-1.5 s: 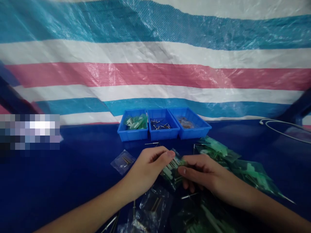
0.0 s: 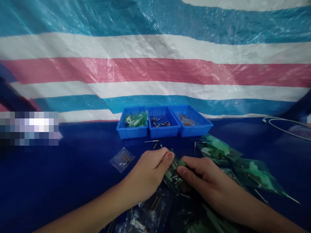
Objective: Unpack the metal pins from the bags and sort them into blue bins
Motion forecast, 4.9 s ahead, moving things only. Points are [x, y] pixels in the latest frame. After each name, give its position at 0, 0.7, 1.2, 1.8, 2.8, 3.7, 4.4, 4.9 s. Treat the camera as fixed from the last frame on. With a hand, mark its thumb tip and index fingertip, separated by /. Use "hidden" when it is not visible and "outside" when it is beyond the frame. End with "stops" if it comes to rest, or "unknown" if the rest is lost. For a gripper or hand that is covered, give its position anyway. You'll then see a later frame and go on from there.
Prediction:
green plastic bag of pins: [174, 173] [174, 174] [174, 157] [178, 163] [177, 157] [179, 167] [180, 174] [176, 166]
left hand: [175, 150]/[165, 171] [174, 151]/[166, 170] [179, 152]/[176, 159] [177, 162]/[175, 142] [175, 162]/[175, 153] [181, 165]/[176, 152] [180, 175]/[181, 158] [176, 170]/[173, 155]
right hand: [172, 168]/[187, 186] [172, 168]/[185, 188] [178, 154]/[183, 173] [178, 156]/[185, 168] [177, 162]/[180, 165] [177, 161]/[180, 169] [176, 162]/[179, 170] [172, 178]/[179, 170]

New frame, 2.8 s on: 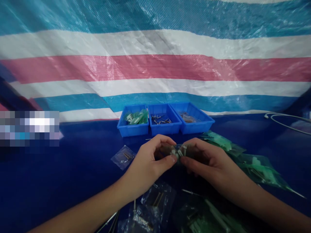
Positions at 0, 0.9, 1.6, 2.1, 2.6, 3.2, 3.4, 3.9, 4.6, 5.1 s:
green plastic bag of pins: [179, 153] [182, 163] [183, 170] [178, 162] [179, 163] [182, 169] [181, 169] [182, 172] [183, 177] [182, 180]
left hand: [177, 158]/[177, 149] [183, 161]/[178, 148] [182, 171]/[183, 154] [179, 166]/[175, 151] [186, 160]/[176, 149] [186, 168]/[178, 146] [185, 168]/[178, 147] [185, 165]/[178, 155] [179, 169]/[184, 168] [182, 162]/[183, 167]
right hand: [179, 158]/[183, 161] [179, 157]/[182, 165] [178, 158]/[181, 166] [175, 174]/[181, 166] [178, 163]/[185, 166] [179, 161]/[188, 168] [178, 166]/[189, 169] [180, 161]/[189, 173] [176, 167]/[186, 175] [177, 166]/[190, 178]

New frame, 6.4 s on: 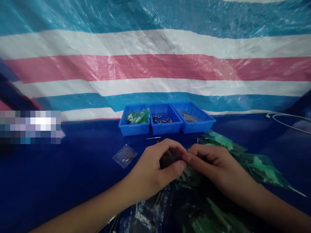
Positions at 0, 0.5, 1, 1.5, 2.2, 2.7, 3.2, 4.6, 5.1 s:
green plastic bag of pins: [184, 170] [177, 150] [141, 115] stops
silver metal pin: [190, 191] [190, 191] [190, 191] [185, 178] [178, 156] [177, 155] hidden hidden hidden
left hand: [185, 164]/[186, 156] [184, 153]/[180, 145] [135, 117]/[136, 117] [150, 133]/[156, 133] [177, 155]/[179, 157] [175, 155]/[175, 157] [169, 151]/[172, 154] [171, 154]/[173, 156] [170, 155]/[173, 157]
right hand: [180, 154]/[197, 171] [183, 146]/[187, 161] [186, 144]/[186, 163] [184, 181]/[180, 183] [180, 153]/[183, 157] [177, 156]/[176, 159] [189, 162]/[178, 164] [197, 167]/[183, 169] [197, 164]/[185, 164]

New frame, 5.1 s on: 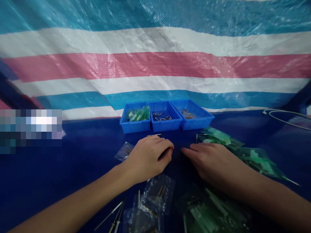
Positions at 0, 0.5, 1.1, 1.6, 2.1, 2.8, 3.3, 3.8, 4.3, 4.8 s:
left hand: [171, 150]/[173, 152] [172, 149]/[174, 152] [171, 150]/[174, 152] [176, 152]/[177, 152] [173, 146]/[172, 151] [176, 149]/[177, 152] [177, 150]/[176, 154] [178, 148]/[174, 153] [178, 146]/[168, 156] [176, 150]/[175, 152]
right hand: [196, 159]/[185, 159] [193, 157]/[185, 159] [198, 163]/[193, 170] [182, 155]/[182, 163] [183, 147]/[180, 151] [183, 149]/[182, 158] [183, 154]/[180, 158] [185, 148]/[188, 159] [186, 152]/[191, 164] [188, 155]/[186, 162]

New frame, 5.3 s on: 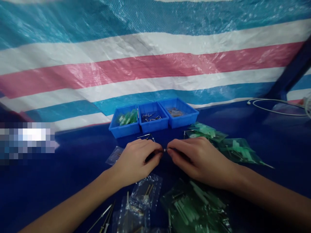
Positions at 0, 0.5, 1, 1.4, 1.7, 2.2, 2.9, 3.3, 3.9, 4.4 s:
silver metal pin: [165, 150] [165, 148] [164, 149] [166, 148] [164, 148] [162, 140] [150, 122] hidden hidden hidden
small clear bag of brass pins: [116, 156] [116, 156] [116, 156] [116, 156] [116, 156] [116, 156] [116, 156] [116, 156] [118, 156] [125, 149]
left hand: [160, 151]/[162, 154] [159, 150]/[162, 150] [160, 149]/[161, 150] [159, 147]/[158, 153] [160, 147]/[160, 152] [153, 143]/[157, 143] [149, 147]/[155, 147] [153, 148]/[158, 148] [121, 153]/[123, 152] [127, 141]/[123, 149]
right hand: [169, 151]/[169, 155] [169, 150]/[172, 159] [167, 152]/[172, 162] [167, 151]/[167, 157] [167, 150]/[165, 155] [170, 141]/[167, 147] [155, 121]/[157, 123] [174, 154]/[169, 156] [176, 162]/[175, 169] [175, 161]/[175, 171]

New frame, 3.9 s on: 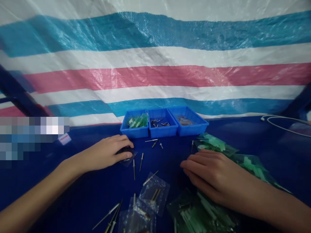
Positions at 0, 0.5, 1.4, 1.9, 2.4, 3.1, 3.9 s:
small clear bag of brass pins: [127, 156] [136, 150] [181, 171] [178, 170] [176, 159] [179, 156] [174, 151]
left hand: [132, 153]/[133, 153] [141, 143]/[136, 150] [178, 166]/[181, 167] [175, 158]/[173, 157] [169, 148]/[175, 160] [174, 157]/[173, 158] [172, 153]/[173, 155]
right hand: [187, 169]/[184, 176] [186, 168]/[184, 178] [177, 169]/[183, 184] [179, 158]/[178, 170] [182, 162]/[175, 165] [178, 159]/[182, 175] [179, 168]/[173, 150]

